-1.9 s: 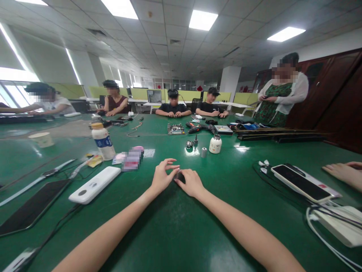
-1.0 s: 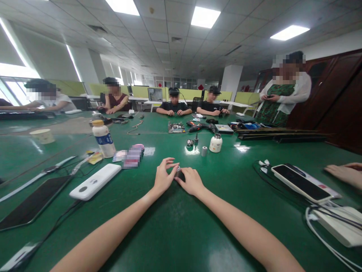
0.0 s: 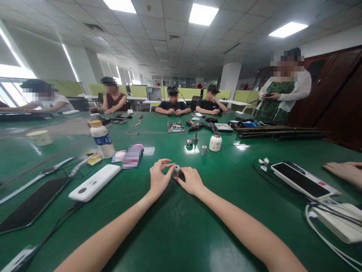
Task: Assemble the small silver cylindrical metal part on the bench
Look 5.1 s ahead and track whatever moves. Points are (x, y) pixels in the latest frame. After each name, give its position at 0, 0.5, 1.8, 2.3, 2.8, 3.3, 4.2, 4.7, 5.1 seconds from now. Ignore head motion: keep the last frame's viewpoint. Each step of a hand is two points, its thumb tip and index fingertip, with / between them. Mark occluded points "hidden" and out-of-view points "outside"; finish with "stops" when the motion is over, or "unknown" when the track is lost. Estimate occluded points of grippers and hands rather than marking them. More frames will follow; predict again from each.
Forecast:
left hand: (174, 166)/(171, 163) (176, 166)/(173, 162) (178, 173)/(173, 164) (178, 175)/(177, 169) (178, 175)/(177, 169) (179, 175)/(177, 169) (180, 178)/(179, 170) stops
right hand: (175, 178)/(178, 173) (175, 178)/(178, 173) (178, 178)/(178, 168) (180, 167)/(179, 164) (179, 162)/(180, 163) (184, 170)/(184, 172) (179, 167)/(181, 171) (180, 168)/(180, 172) (182, 162)/(186, 159)

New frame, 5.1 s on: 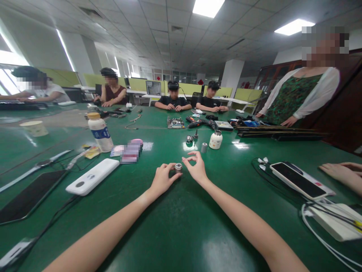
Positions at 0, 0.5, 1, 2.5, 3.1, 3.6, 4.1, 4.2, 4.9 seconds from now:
small silver cylindrical metal part: (178, 168) (178, 168) (178, 167) (179, 182) (179, 182) (179, 182) (178, 179) (179, 180) (180, 184)
left hand: (181, 174)/(179, 167) (181, 174)/(179, 167) (181, 174)/(179, 167) (184, 191)/(179, 183) (183, 191)/(177, 186) (184, 191)/(177, 186) (183, 189)/(181, 180) (182, 188)/(181, 181) (184, 194)/(182, 188)
right hand: (183, 158)/(186, 156) (184, 160)/(185, 159) (185, 164)/(186, 164) (181, 178)/(179, 175) (181, 180)/(176, 178) (184, 175)/(181, 177) (185, 183)/(184, 182) (187, 180)/(185, 179) (183, 180)/(182, 176)

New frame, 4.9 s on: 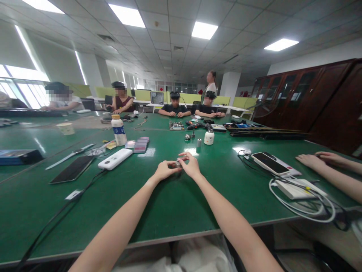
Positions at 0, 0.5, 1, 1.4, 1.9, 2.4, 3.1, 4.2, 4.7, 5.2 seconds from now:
left hand: (181, 170)/(180, 167) (179, 166)/(179, 159) (178, 160)/(179, 161) (173, 159)/(173, 160) (175, 158)/(176, 158) (179, 159)/(178, 162) (178, 159)/(178, 156) (174, 159)/(172, 155) (179, 160)/(176, 158) (179, 160)/(176, 157)
right hand: (180, 159)/(179, 157) (181, 163)/(178, 158) (175, 171)/(174, 166) stops

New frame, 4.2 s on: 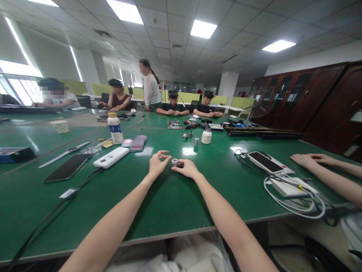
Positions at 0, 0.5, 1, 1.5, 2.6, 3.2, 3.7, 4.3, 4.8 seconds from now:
left hand: (170, 158)/(169, 154) (176, 158)/(173, 157) (176, 159)/(173, 155) (169, 163)/(167, 162) (176, 156)/(174, 154) (176, 159)/(174, 154) (166, 162)/(166, 160) (174, 158)/(174, 156) (173, 156)/(172, 154)

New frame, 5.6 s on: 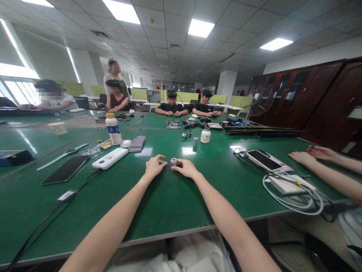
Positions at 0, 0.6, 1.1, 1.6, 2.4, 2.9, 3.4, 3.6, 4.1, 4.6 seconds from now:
left hand: (167, 161)/(166, 158) (176, 158)/(176, 152) (175, 158)/(175, 154) (176, 160)/(175, 151) (166, 163)/(166, 158) (173, 157)/(172, 153) (176, 159)/(175, 156) (176, 158)/(174, 155) (173, 155)/(171, 154) (174, 156)/(172, 153)

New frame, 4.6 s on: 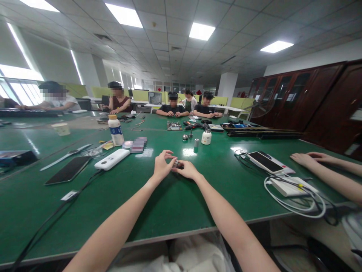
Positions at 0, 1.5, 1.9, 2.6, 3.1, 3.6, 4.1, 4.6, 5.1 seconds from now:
left hand: (176, 158)/(173, 155) (169, 166)/(169, 162) (174, 157)/(172, 152) (172, 155)/(170, 152) (170, 157)/(168, 154) (171, 157)/(169, 154) (176, 159)/(175, 155) (176, 159)/(174, 154) (169, 160)/(167, 156)

